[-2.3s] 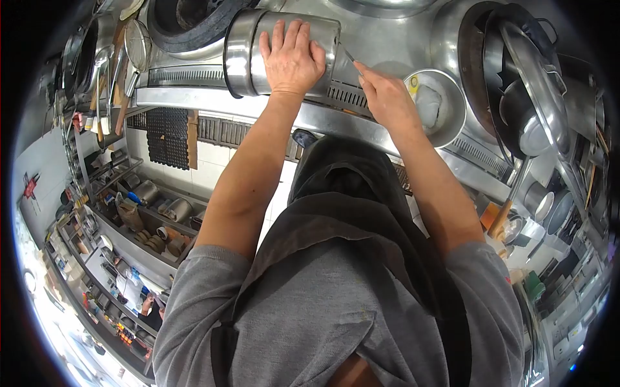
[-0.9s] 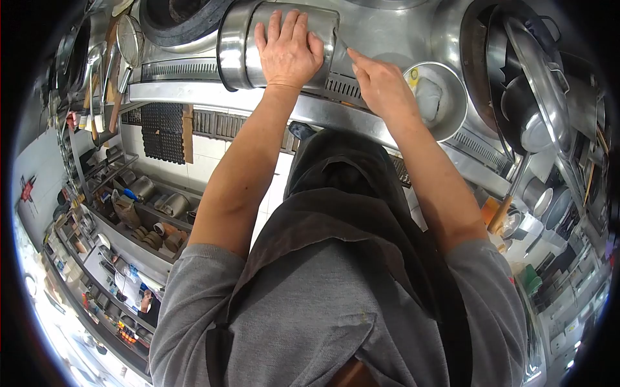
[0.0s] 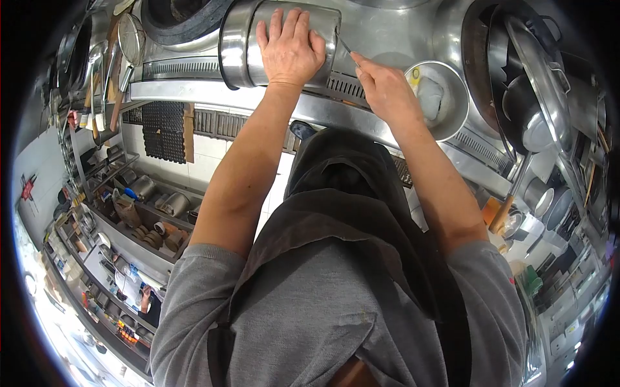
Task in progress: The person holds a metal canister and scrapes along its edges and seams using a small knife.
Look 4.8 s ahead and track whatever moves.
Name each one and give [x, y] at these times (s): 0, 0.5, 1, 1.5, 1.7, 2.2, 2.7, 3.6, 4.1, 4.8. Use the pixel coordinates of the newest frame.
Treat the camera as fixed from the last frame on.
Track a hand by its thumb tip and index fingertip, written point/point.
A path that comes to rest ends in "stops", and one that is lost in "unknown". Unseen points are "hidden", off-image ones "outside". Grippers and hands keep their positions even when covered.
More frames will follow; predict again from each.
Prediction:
small black-handled knife: [351, 53] [355, 27] [351, 53] [356, 47] [352, 54] [349, 55] [347, 48] [349, 57] [357, 46] [352, 56]
right hand: [359, 69]/[354, 53] [356, 41]/[353, 29] [357, 71]/[353, 54] [362, 65]/[360, 52] [360, 72]/[354, 55] [359, 74]/[353, 57] [354, 65]/[349, 52] [355, 75]/[350, 60] [368, 63]/[361, 49] [363, 75]/[355, 57]

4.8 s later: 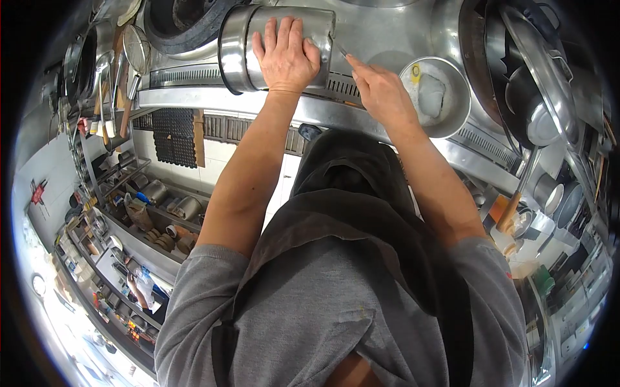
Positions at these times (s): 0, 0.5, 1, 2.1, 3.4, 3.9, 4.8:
small black-handled knife: [346, 56] [347, 56] [346, 57] [344, 60] [346, 61] [371, 73] [433, 56]
left hand: [306, 39]/[299, 21] [306, 40]/[301, 21] [306, 40]/[301, 21] [307, 43]/[300, 23] [308, 42]/[302, 22] [309, 43]/[302, 24] [292, 73]/[283, 43]
right hand: [357, 74]/[349, 57] [361, 76]/[351, 60] [359, 77]/[349, 59] [352, 78]/[346, 62] [355, 81]/[347, 63] [372, 79]/[371, 67] [442, 80]/[435, 55]

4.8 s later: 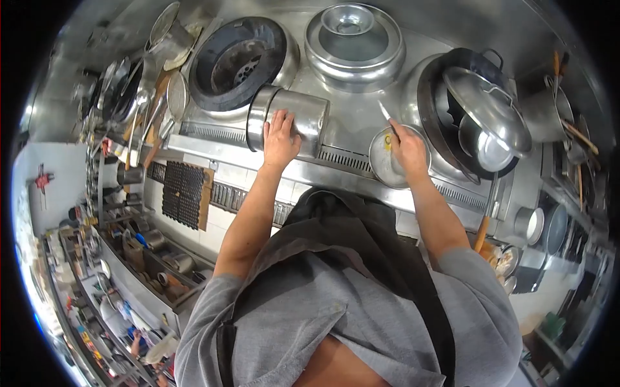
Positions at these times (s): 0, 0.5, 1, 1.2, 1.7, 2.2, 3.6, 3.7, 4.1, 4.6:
stainless steel canister: [288, 121] [281, 121] [280, 119] [278, 116] [287, 102] [294, 97] [293, 107] stops
small black-handled knife: [389, 119] [404, 141] [392, 146] [392, 151] [362, 127] [372, 142] [341, 117] [340, 117] [341, 116] [334, 112]
left hand: [296, 137]/[292, 114] [292, 132]/[288, 110] [297, 125]/[292, 105] [298, 123]/[292, 104] [310, 93]/[306, 82] [316, 81]/[314, 74] [315, 99]/[312, 88] stops
right hand: [397, 135]/[391, 118] [402, 132]/[398, 134] [394, 149]/[390, 151] [390, 158]/[390, 158] [355, 137]/[360, 122] [367, 151]/[369, 140] [346, 132]/[343, 121] [346, 131]/[342, 120] [346, 130]/[341, 117] [340, 123]/[336, 113]

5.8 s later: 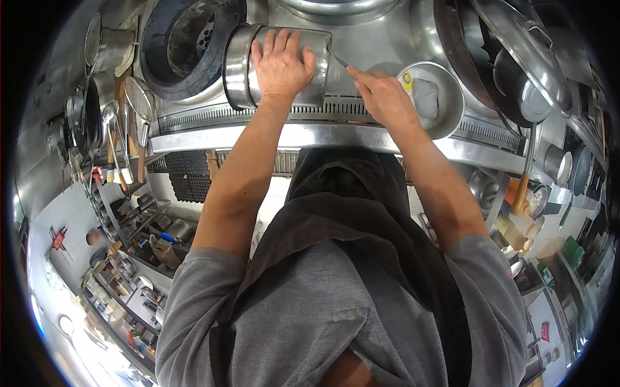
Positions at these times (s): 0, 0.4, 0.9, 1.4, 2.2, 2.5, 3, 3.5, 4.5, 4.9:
stainless steel canister: [277, 68] [278, 69] [278, 66] [277, 67] [277, 66] [276, 68] [263, 71] [275, 81] [269, 88] [277, 75]
small black-handled knife: [347, 67] [339, 54] [345, 68] [345, 68] [343, 67] [366, 65] [380, 98] [371, 56] [361, 59] [339, 55]
left hand: [305, 47]/[297, 34] [304, 51]/[296, 36] [305, 47]/[297, 34] [301, 49]/[297, 36] [301, 47]/[296, 35] [300, 54]/[294, 37] [306, 61]/[292, 41] [310, 57]/[293, 46] [299, 66]/[276, 61] [295, 61]/[282, 48]
right hand: [359, 82]/[349, 66] [353, 70]/[342, 58] [360, 83]/[349, 66] [357, 86]/[348, 71] [350, 80]/[346, 66] [363, 69]/[360, 53] [375, 84]/[381, 74] [355, 43]/[359, 47] [347, 53]/[333, 43] [340, 57]/[333, 53]

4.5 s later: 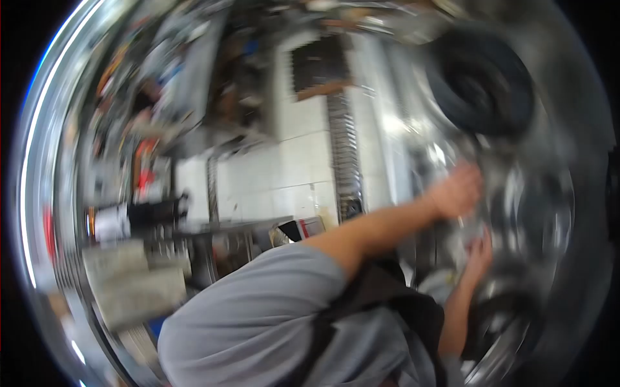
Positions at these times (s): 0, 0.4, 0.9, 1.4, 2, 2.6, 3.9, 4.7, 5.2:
stainless steel canister: [453, 184] [465, 191] [465, 193] [464, 192] [463, 192] [464, 193] [465, 194] [464, 194] hidden
small black-handled knife: [472, 248] [477, 235] [481, 228] [481, 228] [481, 227] [474, 232] [472, 231] [479, 228] [477, 228]

